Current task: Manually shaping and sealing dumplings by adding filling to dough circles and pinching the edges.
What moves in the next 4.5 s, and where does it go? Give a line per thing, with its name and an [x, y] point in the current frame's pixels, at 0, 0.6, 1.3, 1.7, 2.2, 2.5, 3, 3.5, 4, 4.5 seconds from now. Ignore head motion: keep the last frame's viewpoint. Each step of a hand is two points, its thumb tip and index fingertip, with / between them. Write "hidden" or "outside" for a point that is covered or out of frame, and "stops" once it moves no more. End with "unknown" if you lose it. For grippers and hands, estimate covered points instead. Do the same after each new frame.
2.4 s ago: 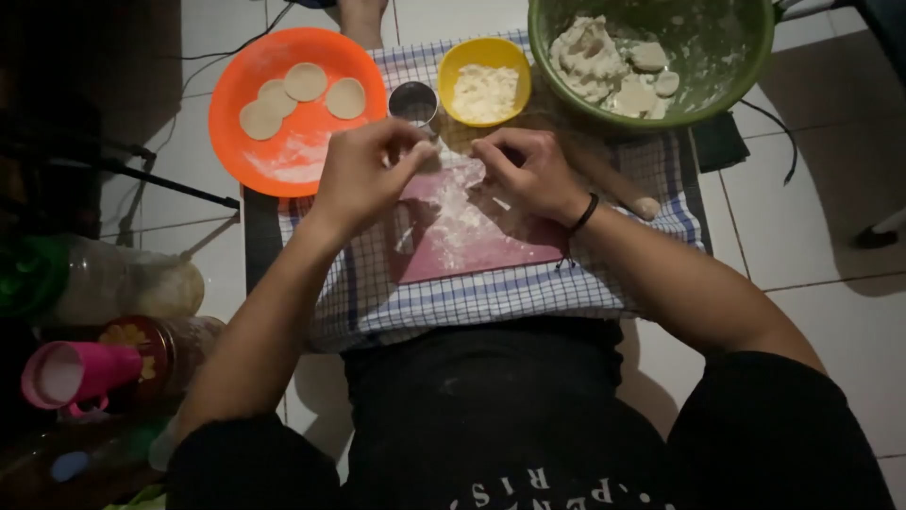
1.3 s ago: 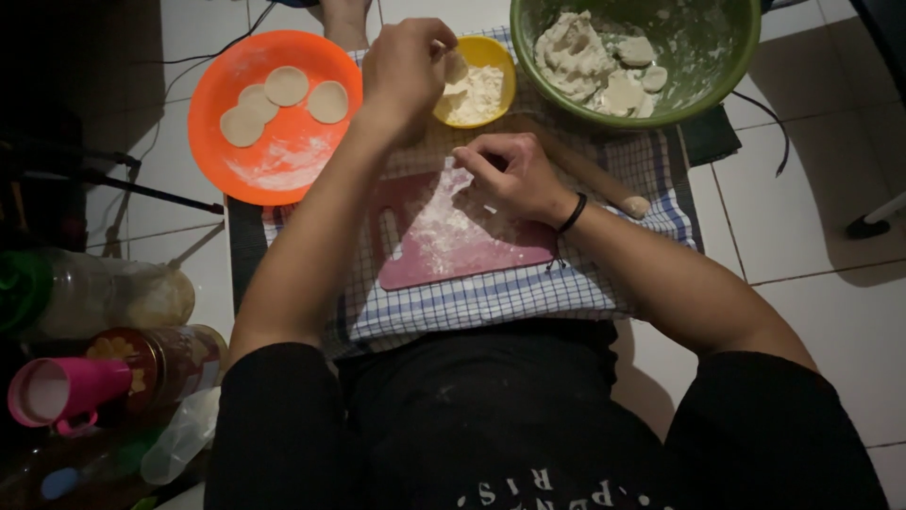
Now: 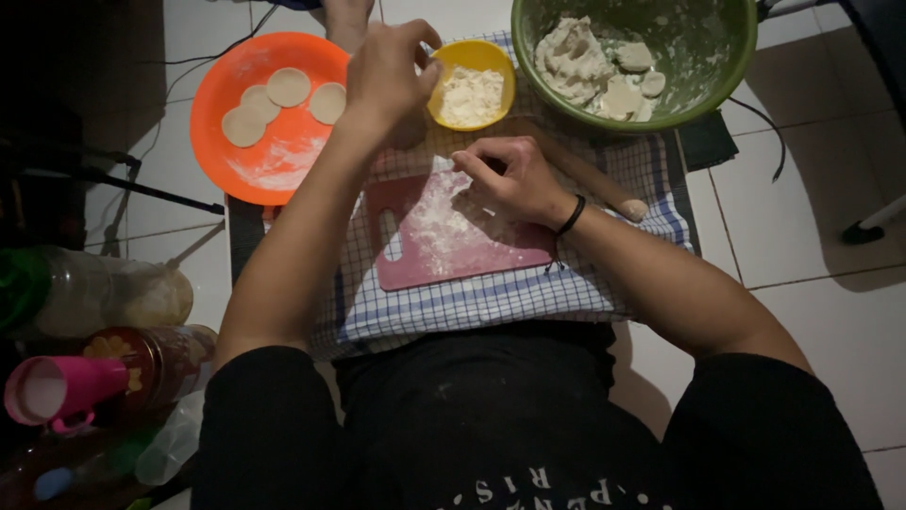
small pale dough circle (dumpling wrapper): [426, 71] [433, 92] [455, 154] [461, 164] [460, 173] [448, 165] [435, 163] [449, 161] stops
left hand: [431, 67]/[432, 50] [418, 87]/[432, 65] [459, 176]/[450, 141] [461, 186]/[456, 159] [459, 190]/[458, 166] [448, 183]/[445, 162] [427, 160]/[441, 151] [439, 171]/[440, 156] [458, 165]/[462, 152] [458, 156]/[460, 141]
right hand: [460, 162]/[458, 170] [459, 166]/[455, 166] [459, 170]/[459, 120] [455, 180]/[456, 153] [465, 159]/[463, 160] [470, 157]/[476, 157] [463, 194]/[464, 199] [473, 195]/[457, 162] [455, 185]/[472, 199] [454, 184]/[476, 196]

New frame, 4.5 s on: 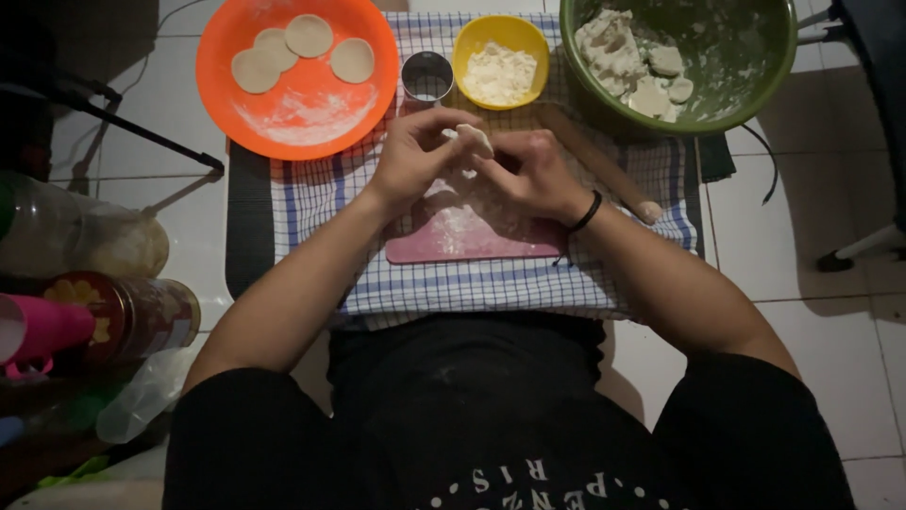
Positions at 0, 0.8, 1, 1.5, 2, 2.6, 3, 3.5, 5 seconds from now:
small pale dough circle (dumpling wrapper): [474, 139] [478, 130] [481, 128] [491, 151] [485, 140] [474, 127] [475, 132] [479, 130] [490, 125]
left hand: [481, 132]/[483, 118] [478, 126]/[474, 116] [478, 126]/[476, 115] [484, 146]/[489, 132] [477, 133]/[478, 125] [472, 124]/[471, 121] [461, 128]/[465, 131] [459, 127]/[460, 92] [469, 136]/[480, 129]
right hand: [474, 161]/[494, 176] [476, 146]/[494, 155] [474, 143]/[489, 150] [477, 164]/[503, 180] [479, 158]/[501, 179] [477, 153]/[486, 155] [477, 164]/[491, 111] [480, 149]/[480, 113] [494, 136]/[498, 112]

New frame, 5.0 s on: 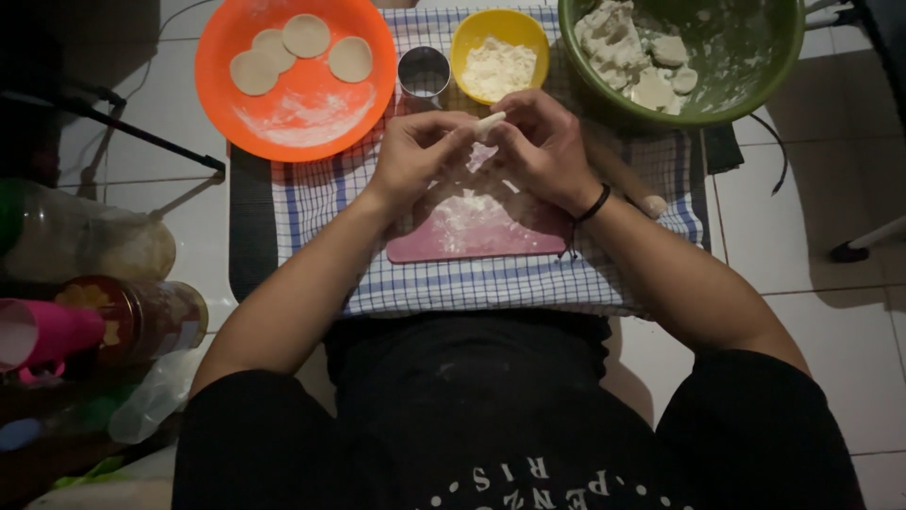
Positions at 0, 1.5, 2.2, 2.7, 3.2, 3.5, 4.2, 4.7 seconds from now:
small pale dough circle (dumpling wrapper): [488, 123] [481, 127] [478, 128] [476, 122] [481, 129] [482, 129] [478, 131] [478, 139]
left hand: [467, 134]/[478, 127] [470, 136]/[479, 120] [474, 126]/[474, 113] [472, 134]/[477, 115] [484, 140]/[479, 122] [481, 129]/[478, 120] [467, 118]/[468, 103] [486, 134]/[483, 128]
right hand: [493, 134]/[497, 110] [478, 153]/[482, 112] [472, 144]/[484, 115] [484, 138]/[482, 127] [484, 135]/[482, 134] [488, 136]/[488, 138] [481, 141]/[477, 126] [484, 146]/[482, 144]

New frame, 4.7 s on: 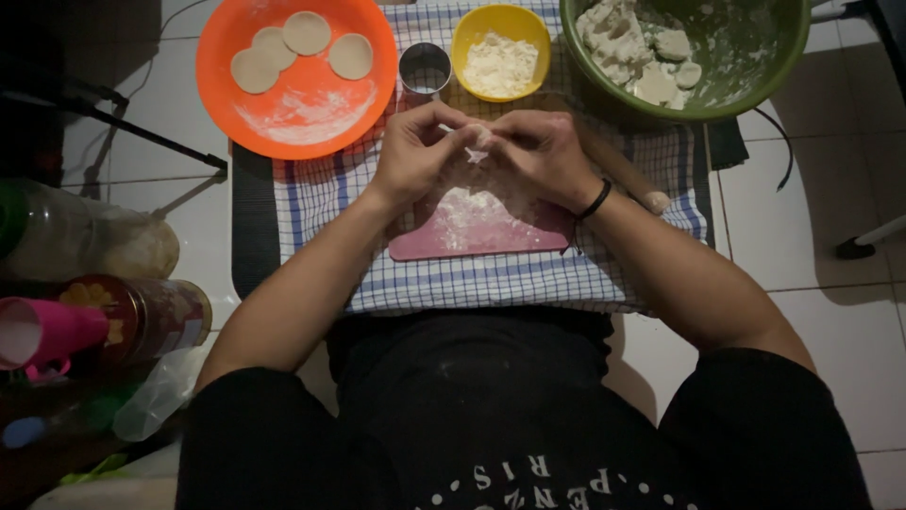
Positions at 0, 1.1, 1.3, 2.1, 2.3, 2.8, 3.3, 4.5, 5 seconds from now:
left hand: [487, 128]/[484, 123] [469, 124]/[474, 120] [477, 123]/[474, 116] [477, 141]/[479, 129] [474, 141]/[478, 133] [473, 141]/[476, 123] [481, 145]/[483, 107] [468, 130]/[475, 107] [470, 127]/[472, 114]
right hand: [485, 141]/[483, 139] [482, 143]/[476, 115] [476, 134]/[477, 127] [493, 130]/[487, 124] [489, 130]/[488, 129] [490, 136]/[487, 130] [493, 127]/[495, 113] [482, 140]/[479, 139] [477, 142]/[484, 149]

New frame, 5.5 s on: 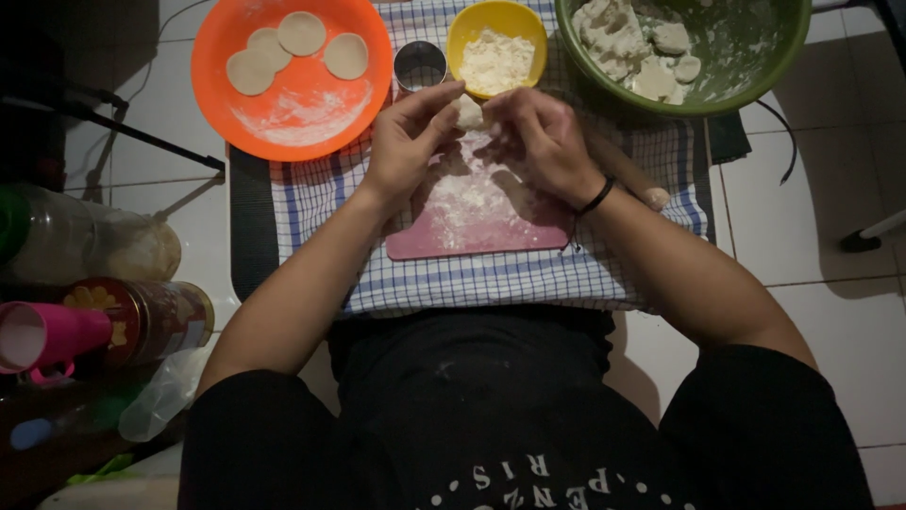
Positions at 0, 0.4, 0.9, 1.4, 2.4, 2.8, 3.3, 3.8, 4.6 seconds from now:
small pale dough circle (dumpling wrapper): [469, 112] [469, 113] [466, 111] [461, 112] [475, 131] stops
left hand: [454, 115]/[461, 87] [455, 116]/[464, 94] [452, 113]/[463, 95] [446, 110]/[460, 95] [470, 126]/[474, 111] [474, 123]/[482, 112] [481, 134]/[488, 116] [477, 135]/[482, 115] [475, 135]/[478, 119]
right hand: [514, 102]/[486, 113] [509, 111]/[479, 109] [509, 117]/[474, 103] [506, 116]/[471, 103] [515, 102]/[485, 115] [494, 117]/[480, 120] [465, 142]/[474, 122] stops

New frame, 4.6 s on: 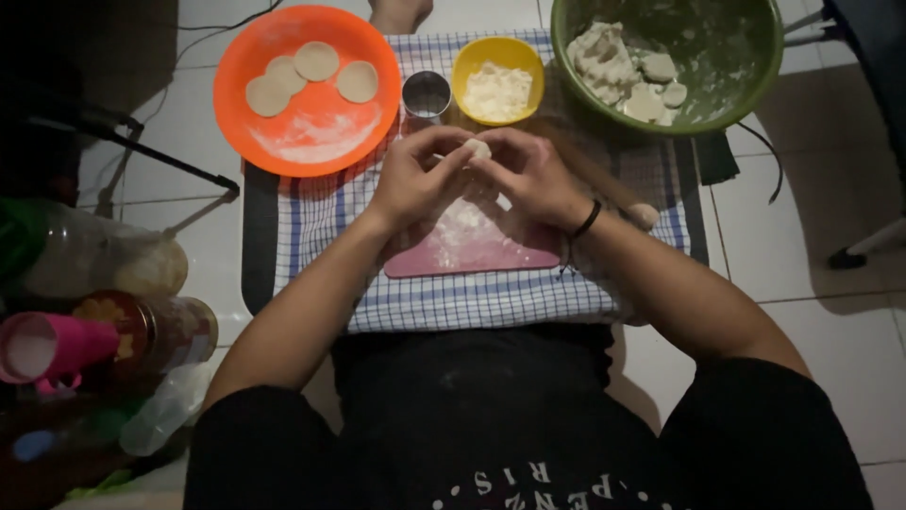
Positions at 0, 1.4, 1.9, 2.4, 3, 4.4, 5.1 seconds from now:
small pale dough circle (dumpling wrapper): [477, 150] [484, 130] [486, 128] [492, 137] [489, 146] [489, 145] [487, 152]
left hand: [475, 153]/[477, 139] [482, 137]/[475, 127] [482, 138]/[476, 128] [485, 149]/[476, 114] [474, 138]/[483, 116] stops
right hand: [469, 165]/[471, 142] [472, 148]/[466, 126] [485, 131]/[472, 124] [488, 133]/[479, 143] [481, 150]/[473, 149] [474, 158]/[465, 156] [484, 153]/[479, 173]

